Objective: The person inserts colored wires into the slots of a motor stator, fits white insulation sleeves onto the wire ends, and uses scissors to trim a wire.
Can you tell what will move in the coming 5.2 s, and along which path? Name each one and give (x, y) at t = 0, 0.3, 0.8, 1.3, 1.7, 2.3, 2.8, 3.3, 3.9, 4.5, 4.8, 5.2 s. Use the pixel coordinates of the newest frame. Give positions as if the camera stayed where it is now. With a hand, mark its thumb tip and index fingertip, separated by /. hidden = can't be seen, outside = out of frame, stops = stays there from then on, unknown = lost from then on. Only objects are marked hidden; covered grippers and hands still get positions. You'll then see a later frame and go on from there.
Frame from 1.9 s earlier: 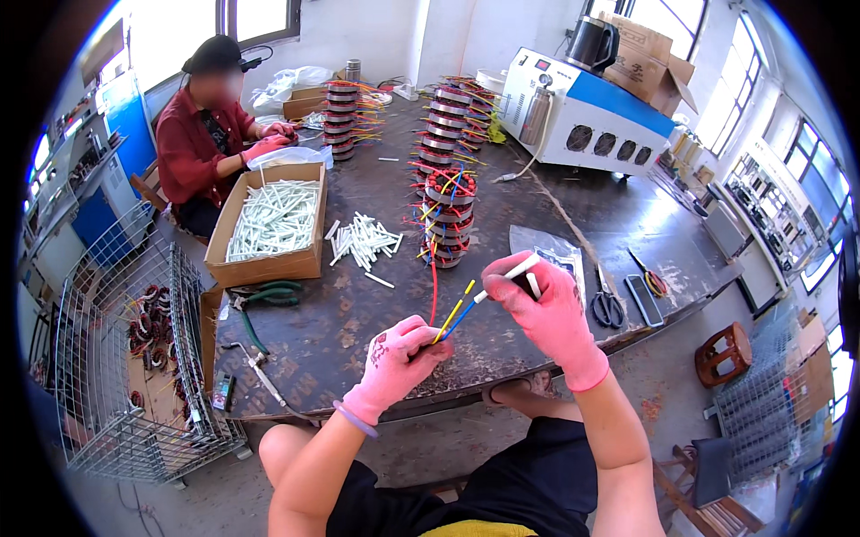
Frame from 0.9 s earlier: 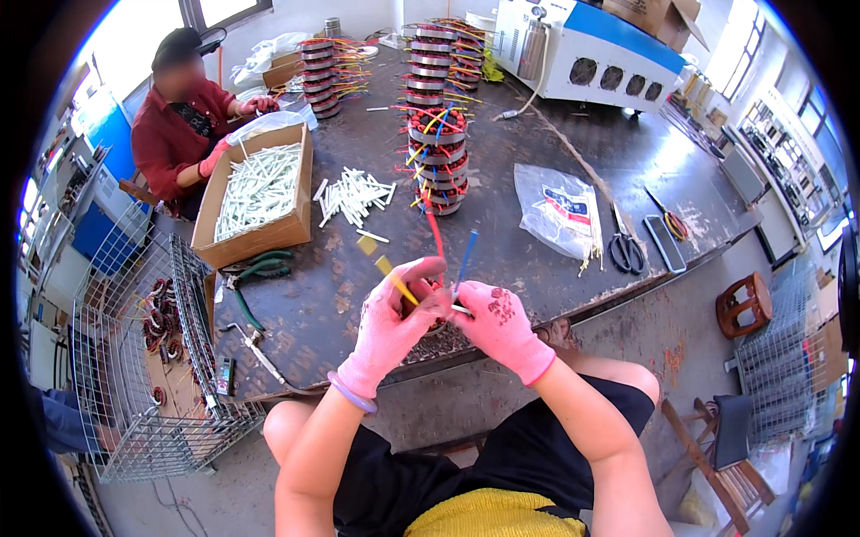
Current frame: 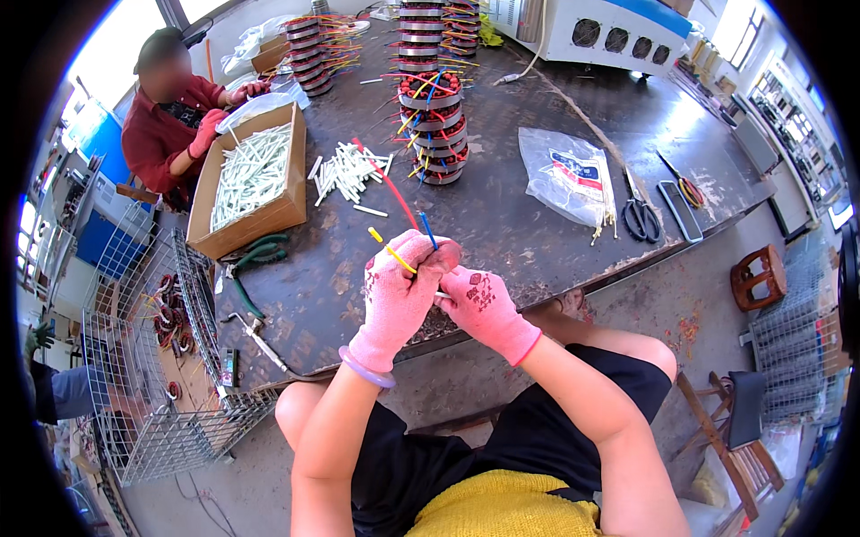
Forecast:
motor stator with red, yellow and blue wires: (427, 275) (417, 282) (423, 287) (420, 288) (421, 291) (406, 284) (430, 300) (407, 284) (407, 289) (416, 290) (416, 293) (422, 288)
white insulation sleeve: (442, 295) (512, 276) (516, 271) (455, 168) (456, 190) (409, 262) (401, 281) (397, 293) (414, 266) (400, 286) (412, 300) (418, 298)
left hand: (433, 253)/(448, 249) (427, 257)/(420, 227) (405, 266)/(423, 248) (424, 283)/(435, 260) (425, 282)/(435, 257) (414, 294)/(401, 225) (419, 273)/(424, 241) (410, 313)/(411, 292) (403, 289)/(392, 281) (417, 301)/(414, 292) (403, 286)/(397, 272) (400, 268)/(398, 257)
right hand: (434, 297)/(439, 283) (482, 278)/(477, 276) (500, 278)/(491, 270) (442, 193)/(429, 189) (448, 218)/(432, 209) (410, 282)/(419, 271) (431, 316)/(439, 302) (426, 319)/(424, 279) (423, 323)/(424, 287) (457, 312)/(458, 282) (530, 475)/(526, 445) (512, 497)/(504, 483)

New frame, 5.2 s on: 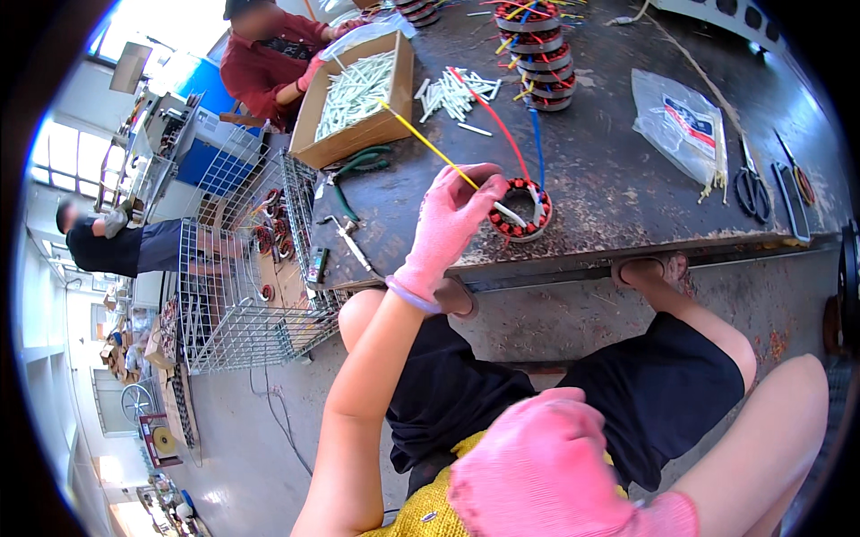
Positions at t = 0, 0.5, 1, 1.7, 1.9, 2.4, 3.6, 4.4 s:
motor stator with red, yellow and blue wires: (519, 209) (518, 207) (524, 219) (542, 221) (539, 233) (516, 213) stops
white insulation sleeve: (474, 129) (474, 129) (474, 129) (474, 129) (474, 129) hidden (496, 285) (511, 237)
left hand: (496, 183)/(497, 175) (489, 179)/(511, 176) (512, 184)/(527, 166) (527, 206)/(547, 196) (528, 218)/(548, 200) (477, 142)/(476, 129) (491, 235)/(512, 221) (509, 240)/(509, 219)
right hand: (543, 446)/(540, 425) (511, 227)/(519, 203) (524, 230)/(540, 226) (532, 240)/(543, 228) (529, 242)/(535, 229) (529, 293)/(532, 268) (487, 301)/(482, 307) (530, 251)/(542, 236)

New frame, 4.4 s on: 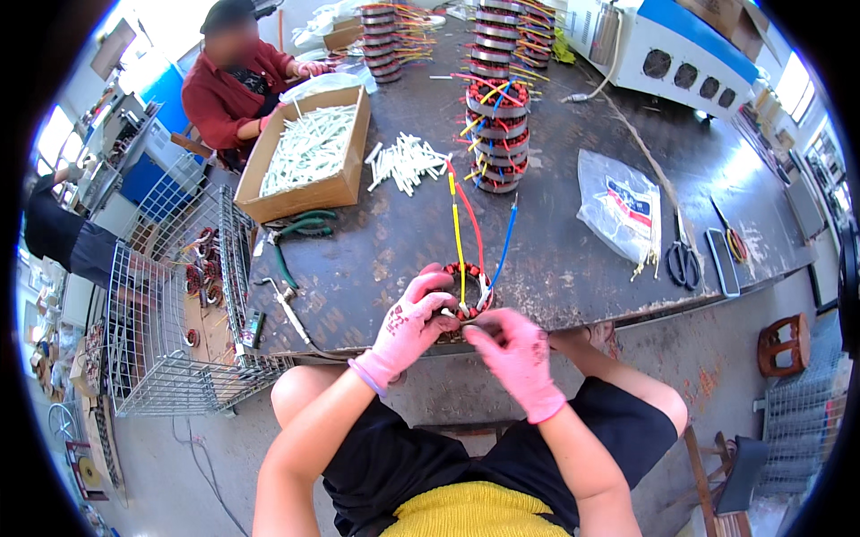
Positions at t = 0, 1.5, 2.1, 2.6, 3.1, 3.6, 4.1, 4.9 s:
white insulation sleeve: (484, 298) (479, 317) (480, 315) (481, 314) (471, 313) (465, 319) (472, 317) (483, 315)
white insulation sleeve: (464, 301) (456, 312) (465, 322) (463, 320) (460, 309) (459, 316) (468, 314) (480, 310)
left hand: (448, 318)/(450, 299) (456, 338)/(454, 313) (457, 336)/(458, 315) (456, 335)/(460, 313) (468, 390)/(477, 373) (438, 324)/(452, 315) (447, 324)/(460, 296) (449, 331)/(458, 312)
right hand: (469, 332)/(482, 317) (474, 311)/(469, 308) (483, 307)/(478, 304) (494, 316)/(483, 297) (484, 317)/(480, 303) (481, 326)/(473, 307) (476, 326)/(474, 316) (631, 284)/(626, 280)

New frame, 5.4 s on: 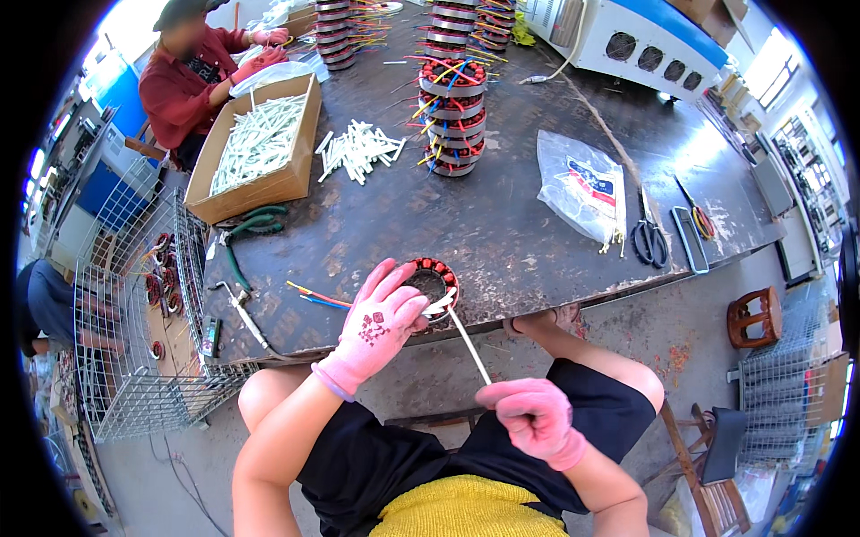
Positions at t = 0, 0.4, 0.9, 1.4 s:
white cable tie: (470, 348) (459, 357) (440, 322) (441, 321)
right hand: (502, 409)/(503, 409) (482, 416)/(483, 413) (461, 378)/(450, 364) (451, 338)/(442, 331)

